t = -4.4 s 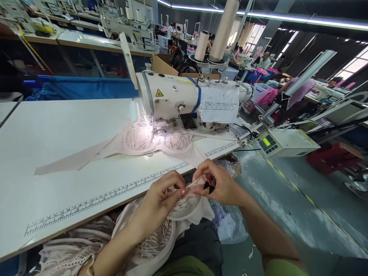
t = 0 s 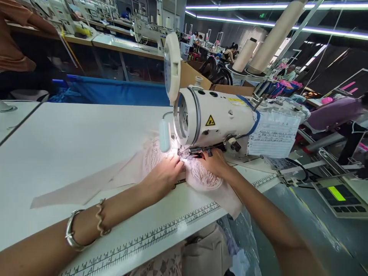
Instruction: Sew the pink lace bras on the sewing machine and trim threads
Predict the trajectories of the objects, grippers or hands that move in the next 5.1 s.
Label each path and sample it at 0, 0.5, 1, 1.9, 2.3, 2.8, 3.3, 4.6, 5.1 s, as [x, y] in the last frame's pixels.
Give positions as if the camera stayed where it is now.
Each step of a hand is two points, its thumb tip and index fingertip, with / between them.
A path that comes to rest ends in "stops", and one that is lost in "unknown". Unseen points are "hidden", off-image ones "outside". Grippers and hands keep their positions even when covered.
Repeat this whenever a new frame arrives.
pink lace bra: [181, 169] [175, 168] [175, 166] [182, 168] [182, 168] [184, 171] [182, 171] [172, 173] [170, 177]
black thread snips: [201, 156] [199, 157] [196, 158] [196, 169] [193, 169] [194, 166] [192, 171] [195, 174] [193, 175]
left hand: [174, 171]/[179, 172] [172, 178]/[181, 179] [169, 178]/[182, 174] [162, 167]/[178, 165] [166, 161]/[178, 163] [183, 179]/[182, 170] [173, 171]/[182, 163] [176, 171]/[183, 171] unknown

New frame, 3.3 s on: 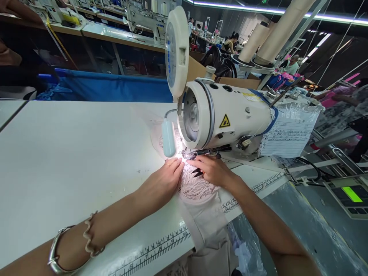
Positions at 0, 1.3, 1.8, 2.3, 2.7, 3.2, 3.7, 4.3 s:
pink lace bra: [187, 172] [177, 175] [175, 180] [173, 182] [170, 179] [163, 174] [157, 167] [154, 166]
black thread snips: [198, 172] [200, 176] [199, 178] [201, 178] [200, 178] [200, 178] [202, 179] [204, 179]
left hand: [178, 175]/[187, 165] [181, 174]/[188, 174] unknown
right hand: [204, 167]/[188, 164] [198, 168]/[187, 165] [200, 166]/[186, 168] [200, 166]/[187, 169] [200, 166]/[188, 169] [199, 166]/[187, 169] [196, 168]/[189, 170] [198, 167]/[190, 172]

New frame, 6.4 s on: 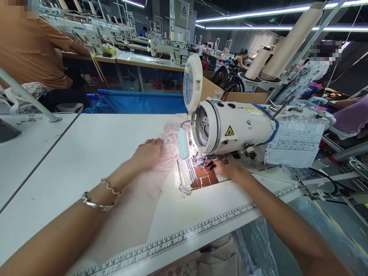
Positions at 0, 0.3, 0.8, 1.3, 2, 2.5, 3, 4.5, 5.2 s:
pink lace bra: [158, 161] [175, 195] outside outside hidden hidden hidden outside outside
black thread snips: hidden [186, 176] outside outside outside outside hidden outside outside
left hand: [158, 150]/[164, 146] [160, 193]/[157, 198] outside outside unknown

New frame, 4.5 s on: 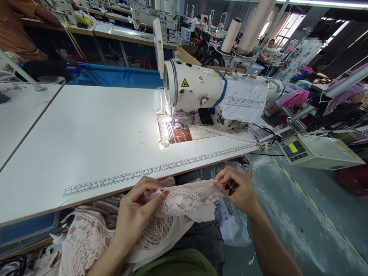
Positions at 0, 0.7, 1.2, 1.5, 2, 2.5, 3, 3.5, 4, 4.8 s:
pink lace bra: [170, 217] [170, 216] [173, 214] [180, 214] [183, 214] [188, 210] [188, 211] [184, 206] [174, 209] [177, 208]
black thread snips: [231, 187] [242, 179] [223, 190] [234, 186] [238, 185] [244, 180] [234, 181] [256, 175] [257, 175] [242, 177]
left hand: [164, 189]/[162, 193] [171, 192]/[169, 190] [205, 189]/[204, 200] [201, 186]/[201, 198] [203, 185]/[198, 194] [218, 183]/[211, 193] [215, 180]/[213, 187] [196, 186]/[192, 193] [176, 177]/[172, 177] [172, 179]/[176, 178]
right hand: [215, 181]/[223, 188] [222, 181]/[226, 185] [206, 194]/[212, 185] [217, 187]/[219, 185] [221, 181]/[227, 186] [227, 174]/[223, 178] [218, 177]/[218, 177] [241, 166]/[240, 173] [238, 170]/[239, 171] [227, 175]/[229, 178]

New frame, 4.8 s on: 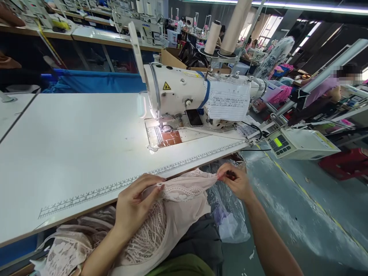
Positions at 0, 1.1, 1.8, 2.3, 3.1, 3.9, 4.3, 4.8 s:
pink lace bra: [167, 215] [171, 207] [165, 220] [168, 214] [174, 217] [171, 217] stops
black thread snips: [231, 176] [228, 172] [241, 173] [225, 181] [211, 182] [224, 182] [222, 192] [215, 186]
left hand: [161, 185]/[165, 183] [159, 182]/[162, 180] [178, 187]/[184, 180] [202, 182]/[202, 190] [207, 182]/[206, 186] [203, 180]/[203, 184] [201, 179]/[200, 180] [201, 180]/[201, 182]
right hand: [217, 175]/[219, 178] [217, 171]/[219, 167] [222, 181]/[225, 183] [210, 181]/[211, 184] [204, 179]/[203, 181] [214, 178]/[209, 180] [207, 186]/[206, 187] [200, 179]/[201, 184]

